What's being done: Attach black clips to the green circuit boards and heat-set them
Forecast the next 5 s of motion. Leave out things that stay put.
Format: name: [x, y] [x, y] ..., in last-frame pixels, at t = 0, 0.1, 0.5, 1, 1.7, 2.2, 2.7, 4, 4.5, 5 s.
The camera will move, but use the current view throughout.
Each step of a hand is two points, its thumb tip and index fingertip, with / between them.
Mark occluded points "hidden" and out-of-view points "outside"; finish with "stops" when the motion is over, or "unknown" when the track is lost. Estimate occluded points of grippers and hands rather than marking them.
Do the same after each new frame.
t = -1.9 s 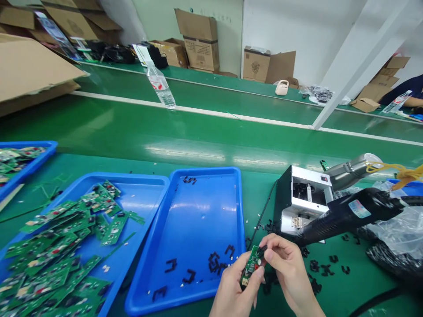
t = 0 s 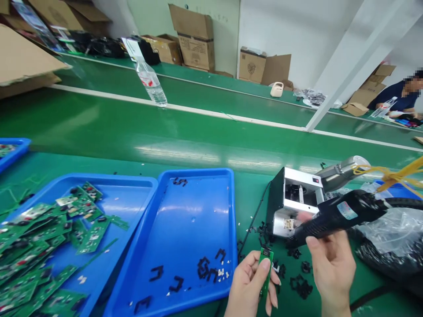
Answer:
green circuit board: [266, 267] [268, 264] [283, 248] [283, 241] [283, 240] [282, 240] [283, 241] [283, 244] [279, 249] [275, 255]
black electric screwdriver: [337, 216] [333, 225] [386, 242] [380, 242] [386, 257] [389, 253] [393, 250] hidden hidden [399, 271]
left hand: [269, 255]/[270, 270] [271, 256]/[271, 269] [287, 244]/[285, 253] [286, 238]/[288, 250] [287, 238]/[288, 249] [286, 239]/[288, 250] [286, 238]/[288, 249] [293, 240]/[291, 238] unknown
right hand: [309, 236]/[321, 222] [304, 240]/[310, 225] [327, 223]/[366, 202] [312, 219]/[332, 211] [321, 230]/[352, 217] unknown

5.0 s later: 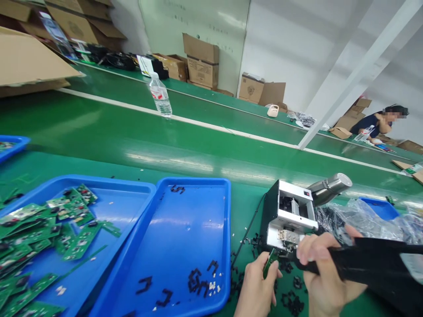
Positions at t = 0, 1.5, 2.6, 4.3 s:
green circuit board: [270, 262] [263, 170] stops
black electric screwdriver: [370, 264] [319, 225] stops
black plastic clip: hidden [193, 287] [202, 272] [247, 285]
left hand: [281, 254]/[278, 269] [139, 263]/[140, 235] unknown
right hand: [318, 241]/[335, 232] [209, 291]/[191, 287] [197, 274]/[198, 265] [256, 275]/[244, 280]

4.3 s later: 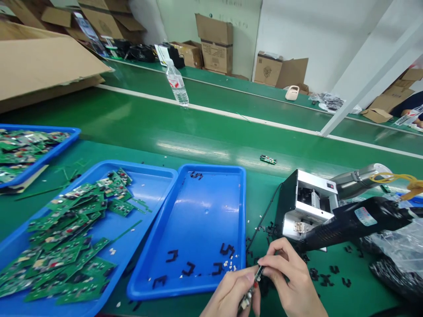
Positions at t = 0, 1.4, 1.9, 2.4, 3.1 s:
green circuit board: [251, 290] [289, 242] stops
black electric screwdriver: [354, 222] hidden [401, 267] [403, 251] [405, 274]
left hand: [254, 270]/[259, 293] [293, 238]/[294, 251] [295, 240]/[295, 253] stops

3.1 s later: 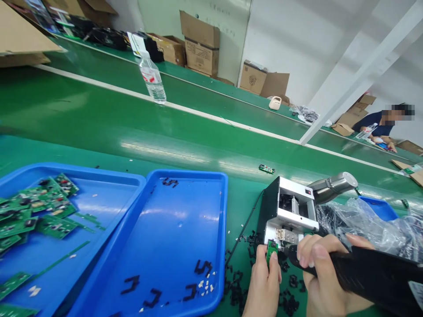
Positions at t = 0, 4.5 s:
green circuit board: [272, 252] [239, 266]
black electric screwdriver: [370, 275] [331, 229]
left hand: [277, 251]/[276, 262] [238, 283]/[236, 265]
right hand: [317, 243]/[349, 235] [262, 281]/[264, 286]

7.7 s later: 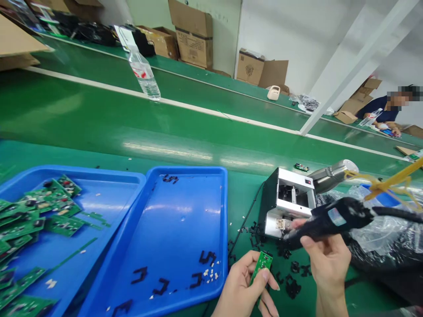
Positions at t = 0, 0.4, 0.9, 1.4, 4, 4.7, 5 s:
green circuit board: [262, 267] [272, 244] [272, 245] [275, 242] [275, 244] [267, 269] [266, 261]
black electric screwdriver: [329, 221] [381, 245] [361, 244] [374, 266] [373, 256] [389, 259] [392, 259]
left hand: [272, 263]/[269, 272] [280, 240]/[278, 255] [280, 240]/[277, 250] [281, 239]/[279, 250] [280, 241]/[279, 247] [280, 263]/[282, 272] [284, 265]/[282, 262]
right hand: [304, 235]/[312, 219] [324, 225]/[345, 208] [307, 222]/[322, 217] [330, 241]/[355, 231] [322, 231]/[348, 223] [350, 244]/[358, 223] [352, 245]/[367, 226]

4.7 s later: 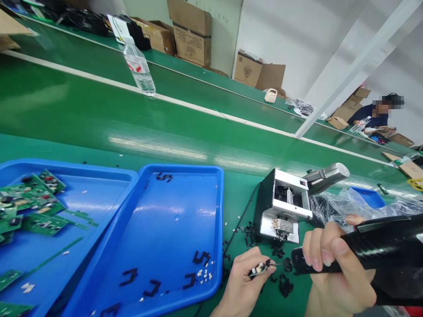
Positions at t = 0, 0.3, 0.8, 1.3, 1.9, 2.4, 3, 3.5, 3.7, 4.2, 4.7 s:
green circuit board: [260, 269] [260, 260] [270, 242] [269, 243] [250, 241] [249, 196] [249, 159] stops
green circuit board: hidden hidden hidden hidden hidden hidden hidden hidden [70, 268] [239, 251] [236, 256]
black electric screwdriver: [373, 253] [376, 253] [363, 253] [357, 239] [342, 247] [315, 219] [294, 213] stops
black plastic clip: hidden hidden hidden hidden hidden hidden hidden hidden hidden [268, 259] [251, 259]
left hand: [274, 261]/[276, 270] [278, 263]/[276, 260] [277, 237]/[278, 252] [277, 237]/[280, 251] [264, 246]/[256, 253] [242, 153]/[234, 142] [19, 271]/[30, 257] outside [67, 262]/[78, 261] [235, 240]/[237, 237] [234, 255]/[225, 240]
right hand: [340, 240]/[348, 220] [342, 241]/[355, 223] [307, 227]/[328, 220] [292, 215]/[308, 211] [337, 234]/[354, 214] [292, 236]/[308, 218] [210, 265]/[192, 268] unknown

